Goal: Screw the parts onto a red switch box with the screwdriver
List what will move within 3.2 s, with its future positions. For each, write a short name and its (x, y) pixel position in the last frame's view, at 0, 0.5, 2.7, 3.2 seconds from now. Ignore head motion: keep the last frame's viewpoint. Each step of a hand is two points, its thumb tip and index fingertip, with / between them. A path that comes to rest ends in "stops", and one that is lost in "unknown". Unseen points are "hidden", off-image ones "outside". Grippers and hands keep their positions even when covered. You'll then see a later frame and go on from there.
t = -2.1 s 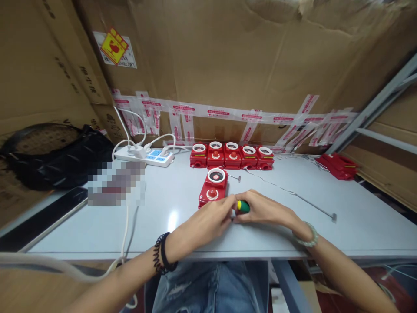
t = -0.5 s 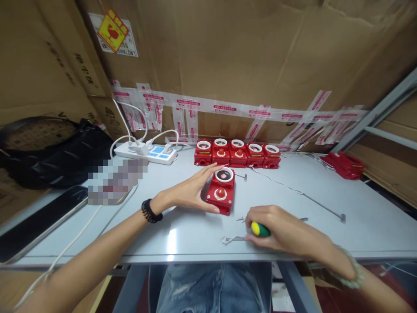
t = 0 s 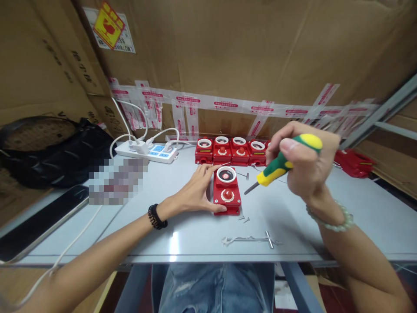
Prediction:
green and yellow screwdriver: (281, 163) (255, 171) (237, 181) (229, 173)
red switch box with white ring: (227, 190) (225, 191) (226, 198) (227, 197)
left hand: (226, 212)/(226, 167) (226, 215)/(226, 169) (227, 212)/(229, 173) (227, 214)/(233, 180)
right hand: (277, 138)/(272, 151) (247, 153)/(252, 166) (220, 179)/(225, 175) (205, 164)/(232, 161)

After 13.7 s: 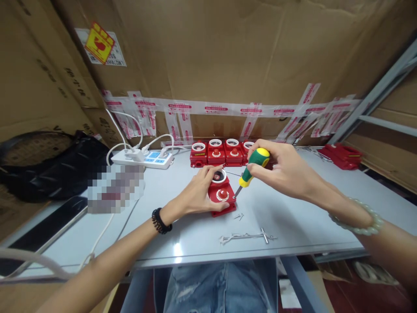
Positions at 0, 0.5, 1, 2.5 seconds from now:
green and yellow screwdriver: (251, 170) (251, 169) (247, 170) (242, 173)
right hand: (252, 166)/(253, 164) (253, 167)/(253, 167) (240, 159)/(249, 163) (237, 171)/(243, 172)

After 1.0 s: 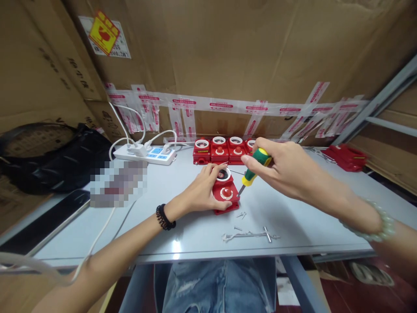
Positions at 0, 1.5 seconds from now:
right hand: (247, 157)/(256, 162) (246, 169)/(250, 170)

